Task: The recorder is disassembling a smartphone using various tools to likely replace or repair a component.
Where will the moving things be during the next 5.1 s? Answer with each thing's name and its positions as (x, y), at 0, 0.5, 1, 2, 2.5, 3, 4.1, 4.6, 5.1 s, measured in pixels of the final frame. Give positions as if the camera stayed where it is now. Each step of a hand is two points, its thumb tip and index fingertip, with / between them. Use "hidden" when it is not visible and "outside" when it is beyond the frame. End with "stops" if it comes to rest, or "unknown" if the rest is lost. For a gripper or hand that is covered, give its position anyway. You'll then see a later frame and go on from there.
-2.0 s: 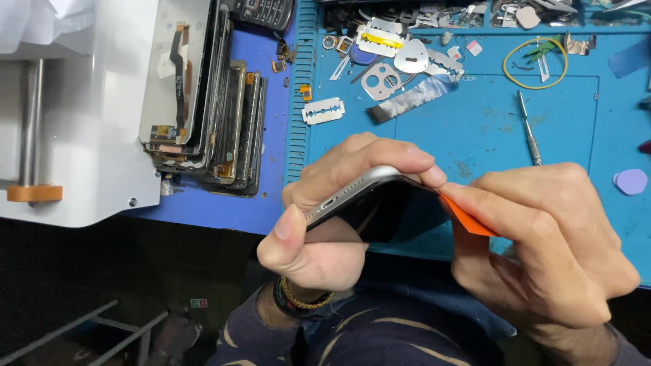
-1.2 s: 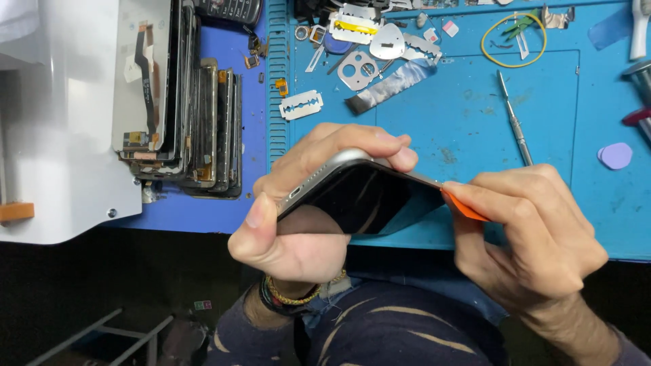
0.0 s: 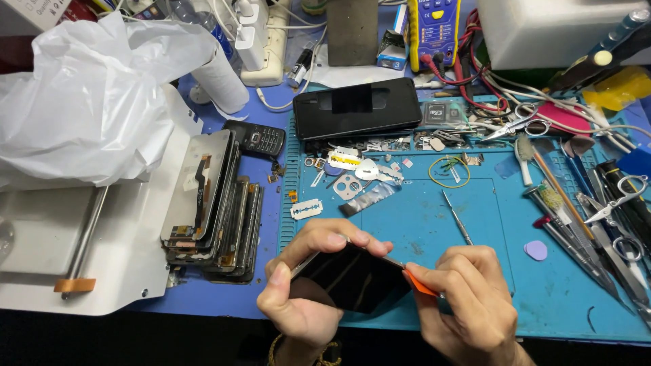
silver smartphone with cracked black screen: (349, 279) (355, 280) (349, 264) (352, 264) (343, 264) (345, 268) (345, 273) (344, 284) (347, 280)
thin orange plastic pry sheet: (420, 285) (428, 292) (434, 284) (442, 290) (434, 289) (412, 285) (414, 287) (391, 284) (429, 295)
left hand: (278, 266)/(344, 247) (285, 276)/(355, 257) (270, 267)/(331, 251) (279, 261)/(335, 250) (271, 264)/(322, 254) (273, 266)/(329, 256) (282, 258)/(350, 255) (286, 275)/(351, 263) (274, 270)/(337, 251)
right hand: (411, 267)/(419, 265) (418, 273)/(421, 272) (429, 270)/(430, 264) (431, 276)/(435, 272) (425, 271)/(431, 273) (399, 262)/(409, 262) (395, 262)/(403, 258) (380, 252)/(390, 255) (418, 282)/(426, 278)

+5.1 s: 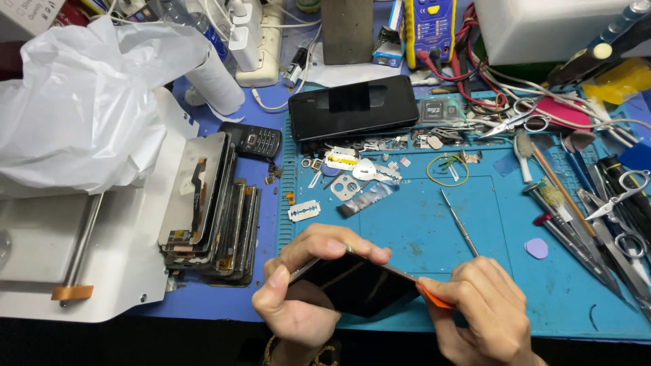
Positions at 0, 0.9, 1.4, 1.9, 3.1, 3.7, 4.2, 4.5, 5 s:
silver smartphone with cracked black screen: (351, 285) (354, 293) (341, 274) (340, 273) (344, 283) (353, 273) (348, 271) (348, 274) (382, 286)
thin orange plastic pry sheet: (435, 298) (427, 300) (436, 294) (424, 289) (420, 291) (449, 297) (447, 297) (439, 294) (500, 265)
left hand: (276, 274)/(341, 255) (283, 279)/(344, 264) (263, 269)/(322, 257) (267, 266)/(327, 257) (279, 272)/(349, 265) (274, 266)/(343, 256) (276, 261)/(342, 251) (280, 257)/(347, 247) (310, 290)/(420, 238)
right hand: (423, 284)/(432, 281) (414, 280)/(424, 279) (422, 276)/(429, 276) (406, 268)/(413, 266) (402, 269)/(411, 266) (434, 285)/(440, 282) (428, 281)/(441, 286) (420, 273)/(431, 278) (445, 262)/(456, 262)

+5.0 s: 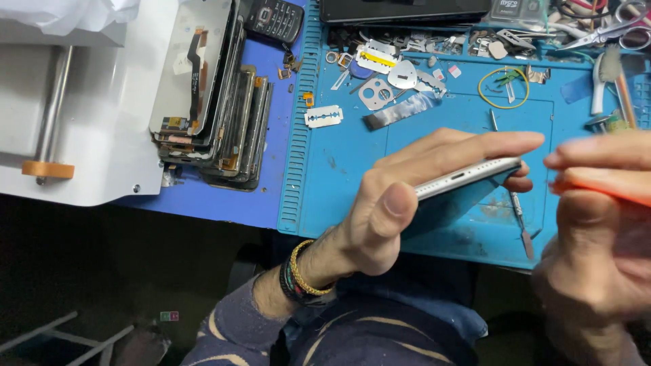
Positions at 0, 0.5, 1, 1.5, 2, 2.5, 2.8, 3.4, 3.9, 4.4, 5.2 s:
silver smartphone with cracked black screen: (460, 193) (452, 219) (468, 228) (412, 187) (401, 192) (383, 198) (382, 195) (388, 189) (374, 193) (378, 196) (381, 197)
thin orange plastic pry sheet: (602, 189) (563, 226) (570, 254) (501, 231) (495, 230) (514, 200) (502, 203) (499, 210) (499, 199) (499, 201) (503, 202)
left hand: (381, 181)/(503, 145) (486, 300)/(489, 197) (484, 280)/(435, 236) (392, 198)/(382, 192) (271, 226)/(374, 131) (226, 217)/(365, 166) (228, 211)/(365, 165) (277, 182)/(364, 166) (276, 193)/(344, 172) (276, 201)/(342, 175) (268, 201)/(350, 179)
right hand: (521, 179)/(533, 181) (529, 197)/(558, 185) (531, 243)/(542, 230) (485, 233)/(481, 213) (471, 238)/(468, 232) (487, 191)/(501, 178) (482, 197)/(493, 188) (477, 200)/(489, 189) (476, 190)/(486, 181) (475, 191)/(487, 188) (474, 189)/(488, 186)

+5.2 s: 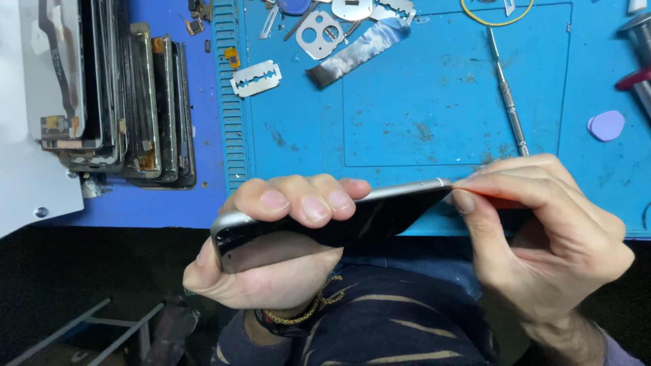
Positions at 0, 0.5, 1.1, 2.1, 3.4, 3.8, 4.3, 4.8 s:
silver smartphone with cracked black screen: (331, 224) (329, 223) (323, 217) (349, 276) (347, 262) (360, 261) (374, 258) (364, 261)
thin orange plastic pry sheet: (496, 200) (483, 201) (456, 207) (456, 240) (456, 220) (473, 212) (513, 208) (495, 223)
left hand: (184, 259)/(281, 217) (177, 252)/(284, 213) (195, 220)/(299, 191) (229, 262)/(345, 199) (260, 246)/(408, 166) (259, 239)/(414, 166) (253, 244)/(421, 155) (250, 220)/(409, 144)
right hand: (459, 181)/(476, 180) (467, 179)/(473, 182) (470, 173)/(450, 175) (443, 205)/(464, 209) (417, 156)/(441, 176) (442, 152)/(467, 168) (490, 156)/(511, 177) (449, 161)/(483, 176)

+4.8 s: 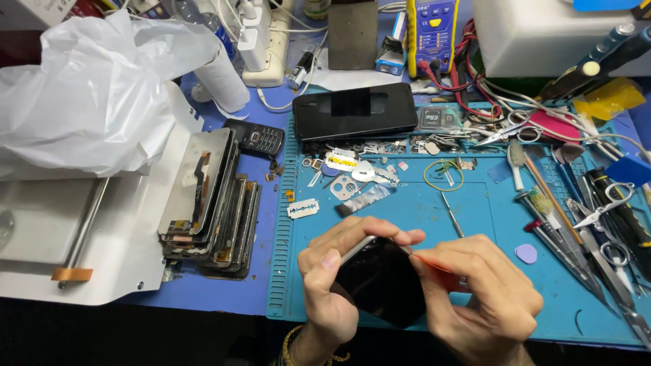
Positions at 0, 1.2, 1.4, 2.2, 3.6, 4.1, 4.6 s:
silver smartphone with cracked black screen: (380, 281) (383, 272) (380, 271) (388, 262) (386, 260) (379, 264) (391, 266)
thin orange plastic pry sheet: (441, 272) (454, 281) (439, 266) (478, 292) (484, 298) (485, 295) (483, 304)
left hand: (335, 249)/(397, 231) (330, 239)/(388, 228) (333, 239)/(389, 233) (343, 235)/(391, 227) (333, 234)/(378, 225) (309, 244)/(361, 237) (323, 247)/(377, 244)
right hand: (417, 246)/(429, 245) (427, 256)/(438, 256) (410, 240)/(421, 242) (454, 271)/(459, 267) (457, 275)/(462, 270) (460, 281)/(466, 275) (470, 289)/(474, 277)

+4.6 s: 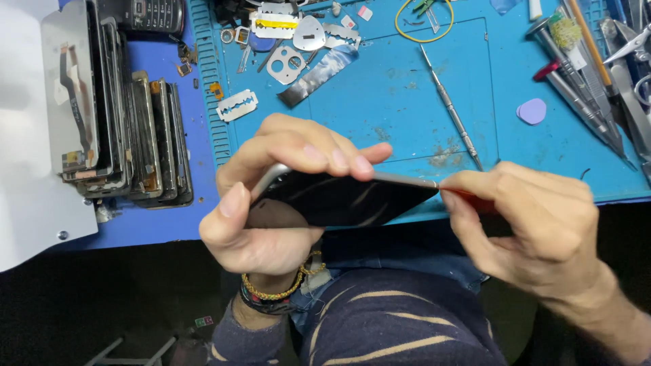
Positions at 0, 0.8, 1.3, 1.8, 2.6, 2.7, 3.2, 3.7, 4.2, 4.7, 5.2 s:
silver smartphone with cracked black screen: (336, 198) (333, 205) (343, 207) (320, 161) (321, 179) (318, 182) (311, 184) (308, 188) (298, 195) (297, 200) (288, 207)
thin orange plastic pry sheet: (473, 201) (551, 136) (551, 136) (551, 136) (551, 136) (551, 136) (551, 136) (551, 136) (551, 136) (551, 136) hidden
slim metal spudger: (453, 112) (453, 112) (456, 133) (583, 182) (524, 229) (516, 227) (504, 217) (504, 212) (490, 242) (480, 213) (474, 213)
left hand: (223, 192)/(312, 169) (230, 266)/(348, 142) (350, 295)/(368, 121) (271, 131)/(325, 103) (338, 172)/(292, 135) (340, 178)/(280, 137) (240, 210)/(222, 135) (248, 209)/(244, 143) (262, 227)/(243, 153) (259, 245)/(242, 149) (252, 261)/(235, 146)
right hand: (457, 188)/(463, 174) (546, 127)/(565, 58) (465, 170)/(488, 171) (541, 185)/(571, 152) (466, 194)/(503, 202) (450, 199)/(493, 200) (444, 189)/(465, 201) (442, 188)/(454, 203) (433, 204)/(438, 218) (425, 208)/(429, 217) (419, 205)/(425, 198)

